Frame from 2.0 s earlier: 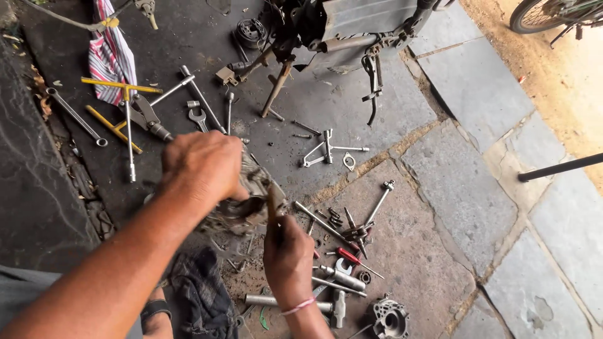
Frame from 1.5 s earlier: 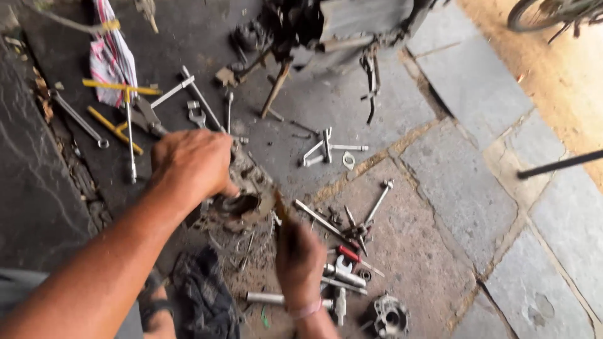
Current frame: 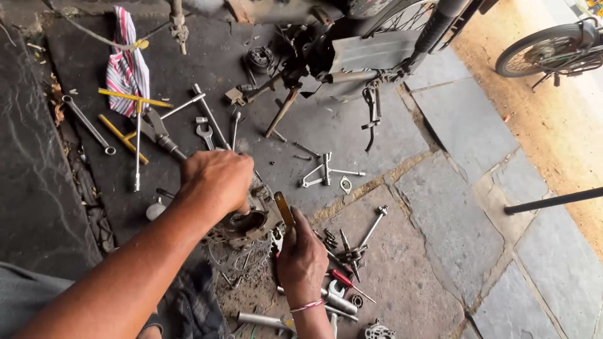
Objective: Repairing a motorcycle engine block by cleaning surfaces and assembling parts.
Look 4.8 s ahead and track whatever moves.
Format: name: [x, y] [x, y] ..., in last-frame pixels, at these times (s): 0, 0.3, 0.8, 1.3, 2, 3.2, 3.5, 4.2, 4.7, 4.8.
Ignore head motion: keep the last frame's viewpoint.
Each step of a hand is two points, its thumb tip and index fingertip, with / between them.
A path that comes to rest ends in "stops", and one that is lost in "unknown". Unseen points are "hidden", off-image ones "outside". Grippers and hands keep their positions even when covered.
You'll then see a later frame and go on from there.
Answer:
grey metal engine crankcase half: [245, 213] [245, 210] [247, 209] [250, 207] [248, 214] [256, 217] [255, 217] [258, 218] [256, 215] [253, 215]
yellow flat scraper blade: [285, 212] [277, 209] [290, 206] [302, 200] [300, 195] [306, 186] [298, 188] [305, 191] [314, 183] [301, 187]
left hand: [242, 212]/[220, 190] [248, 212]/[222, 189] [246, 211]/[234, 176] [245, 207]/[225, 187] [247, 206]/[227, 183] [246, 181]/[235, 183] [244, 179]/[234, 185] [248, 176]/[237, 183] [245, 197]/[232, 185] [249, 202]/[234, 184]
right hand: [293, 226]/[296, 205] [281, 223]/[286, 207] [292, 213]/[290, 197] [299, 217]/[298, 220] [279, 197]/[278, 194] [291, 186]/[292, 184] [282, 189]/[281, 191] [294, 187]/[293, 190] [302, 178]/[299, 181] [288, 186]/[286, 188]

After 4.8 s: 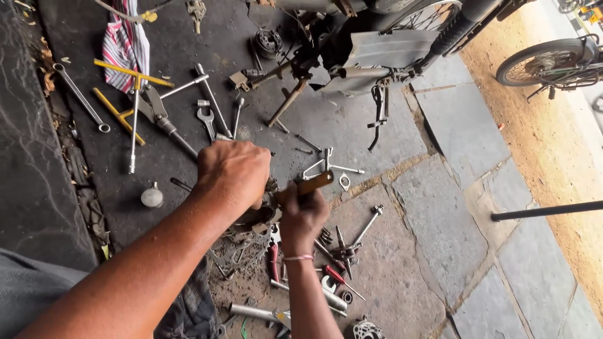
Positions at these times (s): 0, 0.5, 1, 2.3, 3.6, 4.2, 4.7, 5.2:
grey metal engine crankcase half: [256, 213] [260, 208] [278, 207] [264, 214] [248, 209] [251, 223] hidden hidden
yellow flat scraper blade: [306, 186] [316, 252] [302, 243] [320, 239] [280, 234] [314, 242] [261, 303] [188, 334]
dark checked cloth: [195, 309] [195, 309] [195, 309] [195, 309] [195, 309] [195, 309] [195, 309] [206, 315]
left hand: [252, 199]/[238, 178] [253, 202]/[243, 172] [259, 206]/[263, 149] [245, 212]/[241, 159] [223, 214]/[215, 163] [229, 212]/[220, 164] unknown
right hand: [293, 184]/[291, 186] [318, 238]/[314, 245] [295, 239]/[303, 234] [315, 234]/[323, 223] [288, 230]/[287, 232] [308, 243]/[307, 234] [266, 313]/[258, 299] outside/[208, 329]

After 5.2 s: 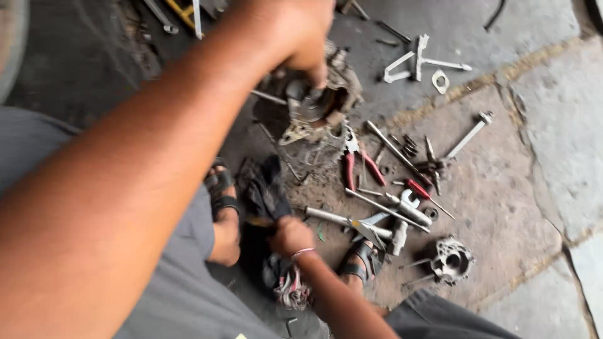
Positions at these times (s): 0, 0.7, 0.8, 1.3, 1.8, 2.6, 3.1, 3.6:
grey metal engine crankcase half: hidden [328, 68] [332, 78] [316, 76] [289, 52] outside [139, 25] [129, 10]
yellow flat scraper blade: [262, 222] [342, 206] [364, 202] [484, 177] [424, 105] [268, 105] hidden hidden
dark checked cloth: [267, 207] [528, 175] outside [415, 260] [373, 148] [242, 154] [288, 154] [287, 160]
toothed metal chain sprocket: [318, 146] [318, 146] [318, 146] [318, 146] [292, 115] [271, 90] [312, 95] [306, 100]
right hand: [270, 236]/[279, 222] [488, 166]/[482, 155] [490, 154]/[483, 148] [462, 182]/[452, 179] [387, 107]/[383, 112] [254, 118]/[267, 118] [310, 118]/[324, 122] [296, 173]/[295, 169]

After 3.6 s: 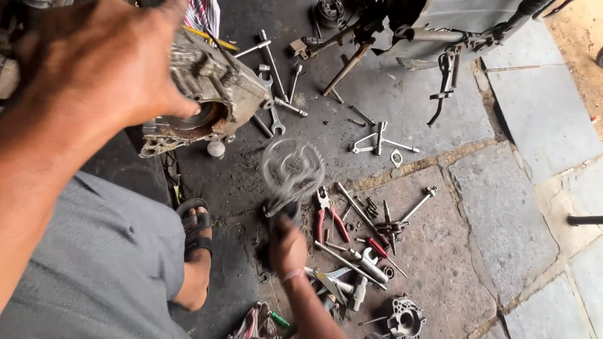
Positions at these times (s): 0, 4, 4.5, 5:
grey metal engine crankcase half: [203, 99] [269, 177] [269, 175] [265, 177]
yellow flat scraper blade: hidden hidden [244, 206] [260, 205]
toothed metal chain sprocket: [293, 167] [337, 203] stops
left hand: [186, 111]/[173, 3] [255, 168]/[253, 126] [252, 169]/[253, 126] [247, 169]/[252, 127]

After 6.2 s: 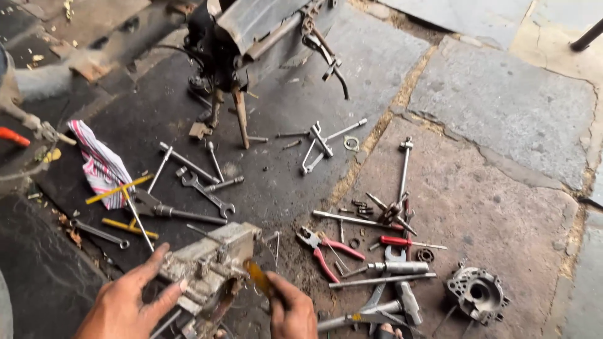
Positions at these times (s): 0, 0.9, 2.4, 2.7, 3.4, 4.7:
grey metal engine crankcase half: [209, 273] [213, 278] hidden [240, 231] [222, 241] [225, 221]
yellow flat scraper blade: [259, 279] [248, 305] hidden [300, 228] [267, 246] [269, 228]
right hand: [274, 297]/[269, 272] [245, 314]/[247, 292] [403, 220]/[406, 210] [353, 228]/[352, 219] [272, 248]/[273, 247] [275, 242]/[278, 243]

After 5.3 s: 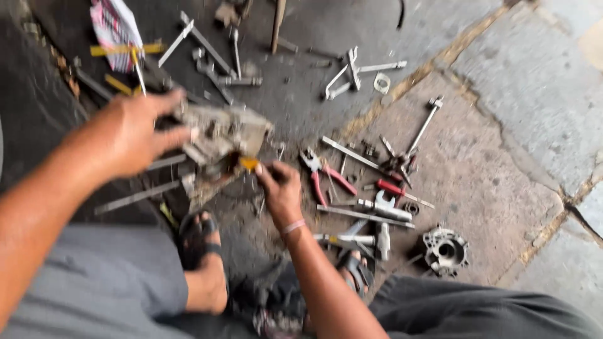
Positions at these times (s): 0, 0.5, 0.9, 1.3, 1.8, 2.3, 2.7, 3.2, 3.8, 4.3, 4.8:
grey metal engine crankcase half: [221, 143] [224, 132] [212, 139] [205, 144] [207, 144] [217, 149] [215, 150] [196, 175] [195, 184] [200, 169] [203, 179]
yellow flat scraper blade: [251, 164] [244, 153] hidden hidden hidden hidden hidden [294, 223] [228, 240] [238, 224] [237, 229]
dark checked cloth: [269, 290] [269, 290] [263, 293] [248, 297] [251, 297] [255, 296] [264, 289] [271, 287] hidden hidden hidden
left hand: [193, 136]/[180, 92] [183, 121]/[182, 108] [195, 122]/[176, 87] [196, 127]/[169, 86] [196, 133]/[174, 89] [201, 136]/[175, 95] [199, 144]/[178, 109] [176, 139]/[151, 131] [170, 144]/[165, 139] [175, 141]/[177, 140] [174, 143]/[174, 144]
right hand: [258, 169]/[256, 171] [256, 159]/[257, 159] [295, 283]/[302, 270] [274, 278]/[285, 278] [273, 299]/[289, 275] [280, 284]/[287, 287] [276, 262]/[305, 250] [295, 236]/[305, 217] [235, 242]/[237, 233] [245, 238]/[245, 236] [243, 241]/[243, 235]

